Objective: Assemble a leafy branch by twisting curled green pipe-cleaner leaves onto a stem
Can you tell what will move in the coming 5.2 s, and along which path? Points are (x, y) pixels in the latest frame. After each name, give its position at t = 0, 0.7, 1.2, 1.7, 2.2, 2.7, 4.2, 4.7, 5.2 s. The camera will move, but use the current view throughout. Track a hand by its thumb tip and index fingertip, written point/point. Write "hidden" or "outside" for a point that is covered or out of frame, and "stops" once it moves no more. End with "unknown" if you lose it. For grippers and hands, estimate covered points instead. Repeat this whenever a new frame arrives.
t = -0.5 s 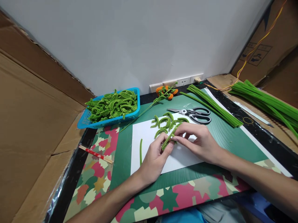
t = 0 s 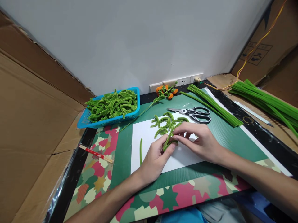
left hand: (177, 142)/(177, 145) (175, 142)/(173, 148) (171, 140)/(171, 145) (169, 138)/(168, 144) (170, 138)/(170, 142) (174, 142)/(170, 149) (175, 141)/(170, 143) (173, 139)/(168, 142) (174, 140)/(171, 144)
right hand: (176, 137)/(173, 137) (180, 134)/(173, 134) (178, 133)/(174, 133) (177, 139)/(172, 141) (176, 137)/(170, 135) (178, 136)/(172, 135) (177, 141)/(172, 146) (176, 140)/(172, 143) (178, 140)/(173, 141)

